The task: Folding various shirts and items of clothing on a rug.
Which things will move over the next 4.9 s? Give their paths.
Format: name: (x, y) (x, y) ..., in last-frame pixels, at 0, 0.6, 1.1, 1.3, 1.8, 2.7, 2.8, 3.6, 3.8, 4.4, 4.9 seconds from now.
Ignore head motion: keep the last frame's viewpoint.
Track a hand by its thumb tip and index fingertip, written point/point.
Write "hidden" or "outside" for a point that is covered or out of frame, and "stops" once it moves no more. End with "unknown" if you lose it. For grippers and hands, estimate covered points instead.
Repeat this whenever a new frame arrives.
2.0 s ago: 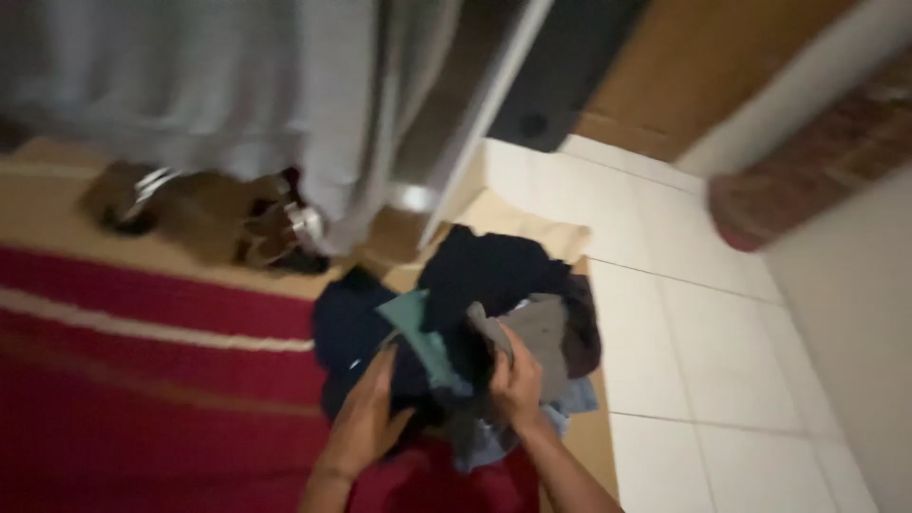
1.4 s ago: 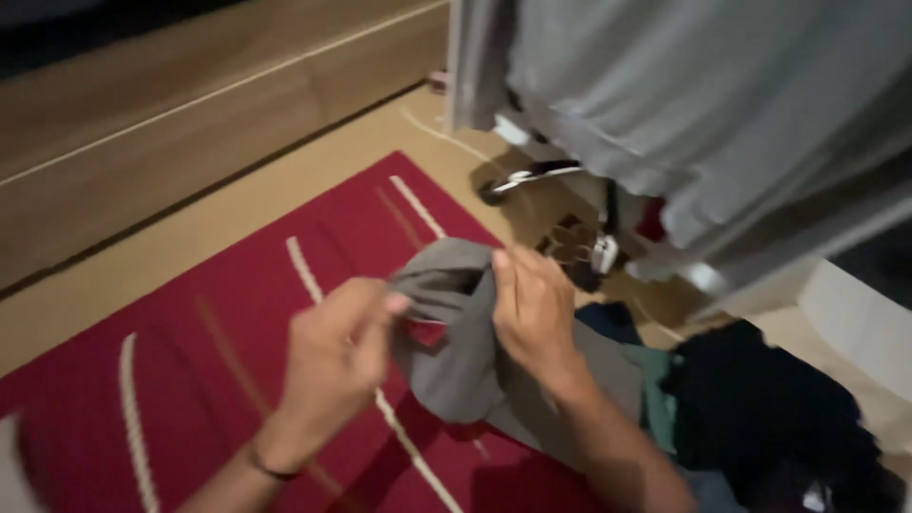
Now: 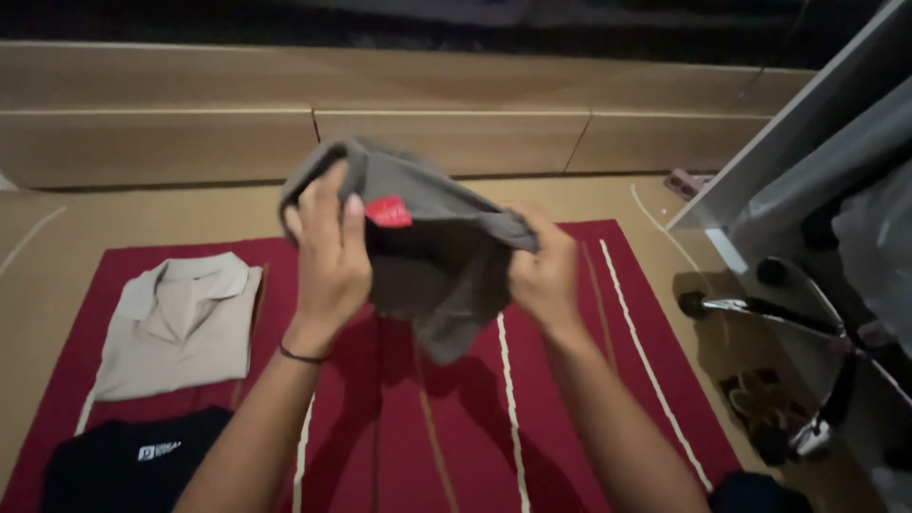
gray t-shirt: (420, 245) (439, 267) (397, 246) (409, 253) (389, 292) (418, 310) (454, 285) (411, 379) (418, 370) (469, 380) (449, 400)
left hand: (356, 205)/(343, 164) (259, 216)/(260, 193) (138, 168)/(144, 149) (148, 176)/(116, 176) (118, 269)/(92, 243) (155, 55)/(150, 50) (239, 26)/(234, 25) (416, 464)/(406, 437) (382, 436)/(385, 414) (368, 437)/(365, 386) (372, 458)/(376, 399)
right hand: (529, 245)/(506, 209) (595, 207)/(571, 187) (666, 166)/(644, 157) (729, 138)/(706, 117) (763, 193)/(759, 240) (751, 320)/(723, 313) (722, 287)/(679, 271) (507, 358)/(489, 337) (529, 352)/(506, 334) (630, 378)/(591, 326) (566, 360)/(541, 339)

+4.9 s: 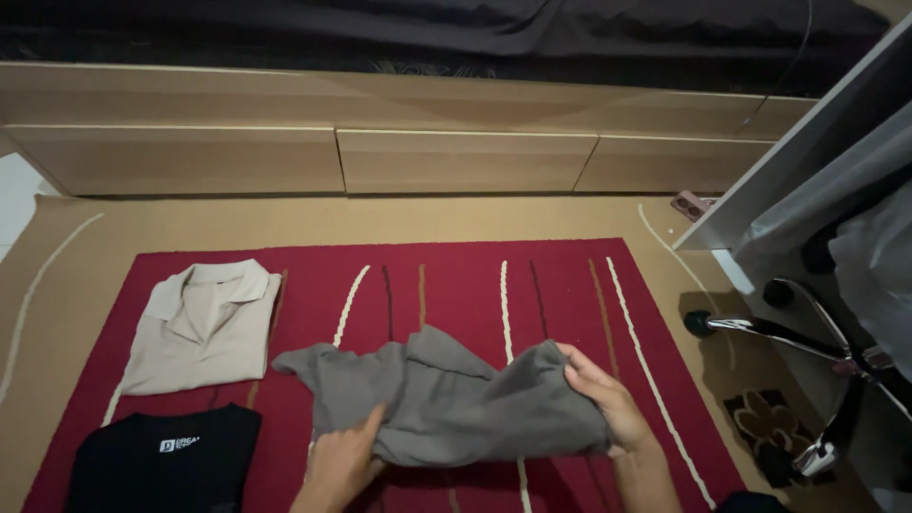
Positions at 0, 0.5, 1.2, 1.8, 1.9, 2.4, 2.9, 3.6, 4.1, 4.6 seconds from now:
gray t-shirt: (453, 405) (471, 385) (433, 384) (426, 389) (429, 392) (458, 387) (445, 325) (484, 257) (436, 352) (437, 366)
left hand: (376, 459)/(382, 402) (294, 424)/(297, 390) (253, 402)/(255, 376) (259, 391)/(259, 375) (257, 387)/(254, 374) (228, 404)/(206, 372) (227, 226)/(227, 218) (256, 299)/(279, 287) (303, 466)/(321, 437) (281, 476)/(305, 447)
right hand: (569, 368)/(545, 348) (620, 372)/(600, 322) (615, 358)/(605, 351) (595, 365)/(616, 346) (588, 385)/(620, 405) (707, 378)/(700, 335) (701, 209)/(692, 189) (741, 303)/(736, 277) (579, 446)/(589, 450) (628, 461)/(625, 468)

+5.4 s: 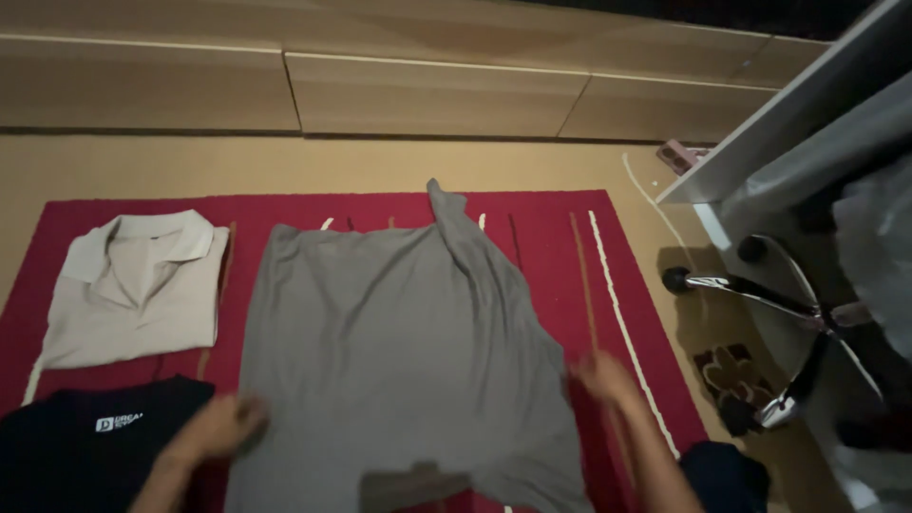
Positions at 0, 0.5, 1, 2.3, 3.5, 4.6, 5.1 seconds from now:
gray t-shirt: (403, 363) (405, 359) (406, 364) (394, 314) (439, 141) (403, 317) (411, 348)
left hand: (261, 412)/(259, 409) (272, 306)/(252, 287) (245, 333)/(217, 341) (55, 375)/(92, 331) (82, 118)/(94, 130) (244, 434)/(245, 438) (259, 476)/(243, 479)
right hand: (572, 366)/(582, 370) (502, 254)/(511, 243) (561, 299)/(586, 289) (714, 322)/(691, 313) (763, 139)/(729, 143) (575, 442)/(585, 434) unknown

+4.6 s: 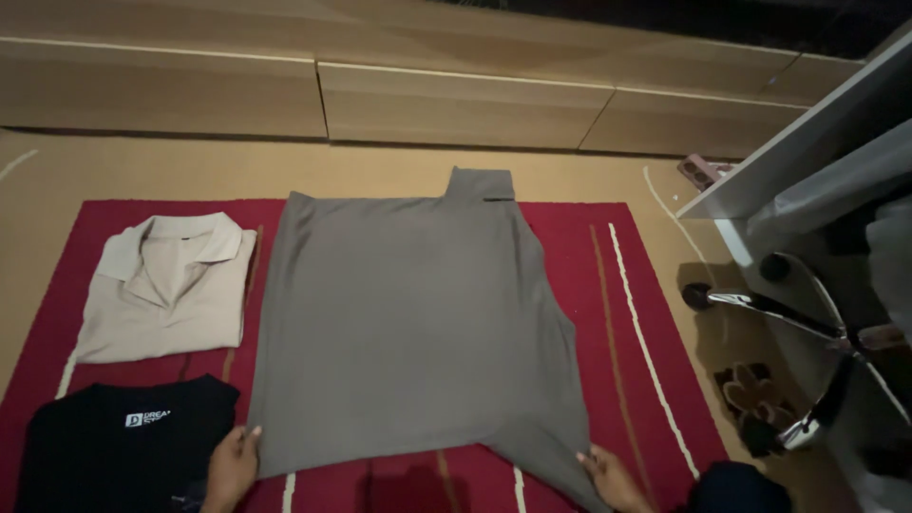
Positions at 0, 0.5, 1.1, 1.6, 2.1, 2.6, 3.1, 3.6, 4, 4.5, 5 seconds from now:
gray t-shirt: (416, 325) (422, 358) (421, 369) (418, 334) (406, 331) (411, 325) (414, 324) (415, 328) (413, 329) (427, 360) (420, 364)
left hand: (259, 431)/(259, 436) (269, 475)/(253, 478) (299, 510)/(310, 496) (281, 413)/(278, 402) (294, 397)/(281, 388) (285, 370)/(266, 359) (283, 365)/(261, 352) (273, 418)/(269, 416) (263, 409)/(262, 415) (269, 441)/(261, 457) (295, 427)/(292, 392)

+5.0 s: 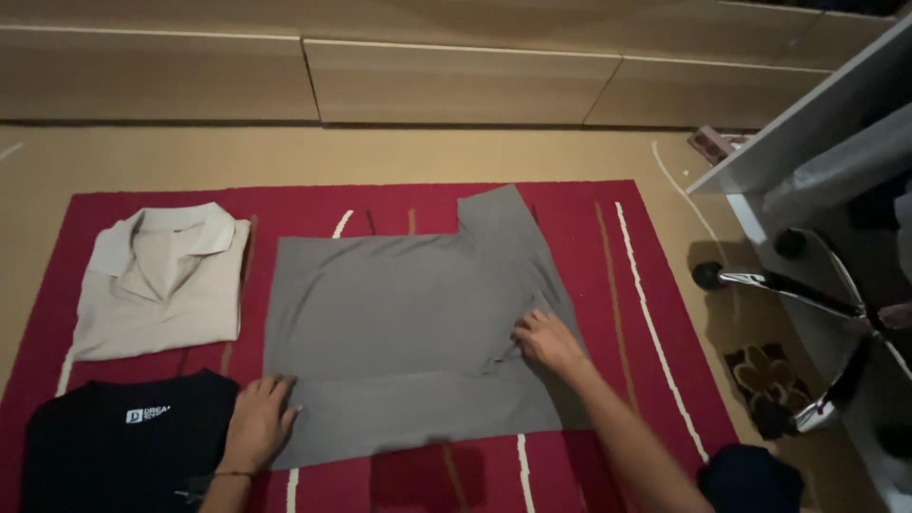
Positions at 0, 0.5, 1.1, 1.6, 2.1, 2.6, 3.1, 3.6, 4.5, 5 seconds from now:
left hand: (298, 407)/(294, 373) (289, 404)/(276, 388) (385, 369)/(388, 349) (490, 341)/(481, 335) (487, 327)/(480, 327) (485, 318)/(482, 318) (488, 321)/(482, 318) (347, 278)/(337, 263) (303, 255)/(298, 245) (290, 253)/(287, 243)
right hand: (526, 342)/(515, 330) (535, 307)/(531, 295) (548, 320)/(558, 311) (543, 312)/(552, 305) (553, 308)/(557, 310) (559, 309)/(565, 308) (559, 313)/(567, 310) (544, 267)/(559, 248) (527, 236)/(544, 226) (539, 217)/(541, 203)

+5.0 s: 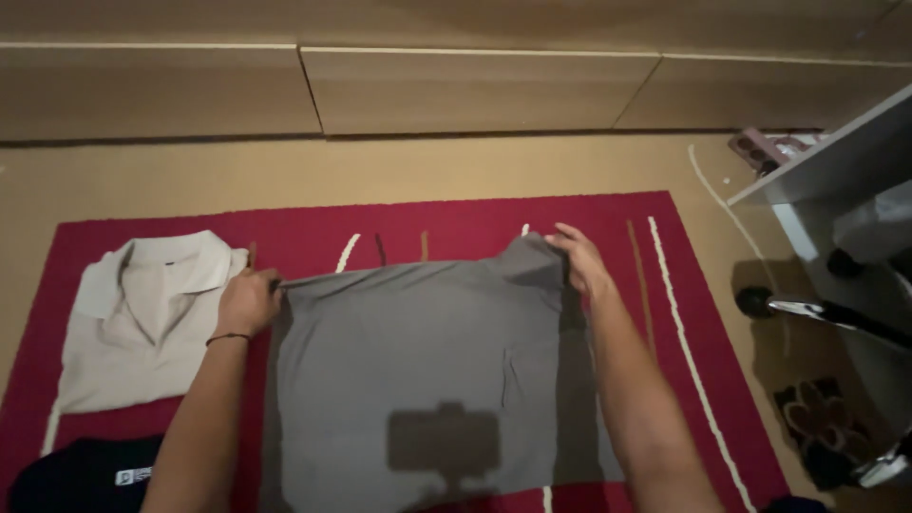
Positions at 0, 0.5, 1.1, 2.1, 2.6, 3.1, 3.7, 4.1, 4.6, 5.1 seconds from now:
gray t-shirt: (430, 382) (438, 398) (442, 422) (436, 418) (437, 427) stops
left hand: (281, 291)/(278, 281) (268, 328)/(268, 318) (285, 417)/(289, 406) (283, 434)/(291, 417) (317, 418)/(307, 375) (336, 406)/(326, 365) (325, 386)/(298, 347) (344, 418)/(322, 375) (316, 420)/(288, 383) (301, 423)/(262, 398)
right hand: (551, 242)/(554, 225) (648, 303)/(631, 325) (578, 412)/(592, 400) (609, 417)/(618, 422) (546, 388)/(567, 351) (525, 363)/(544, 328) (553, 372)/(574, 336) (509, 406)/(530, 365) (540, 384)/(570, 350) (535, 398)/(556, 362)

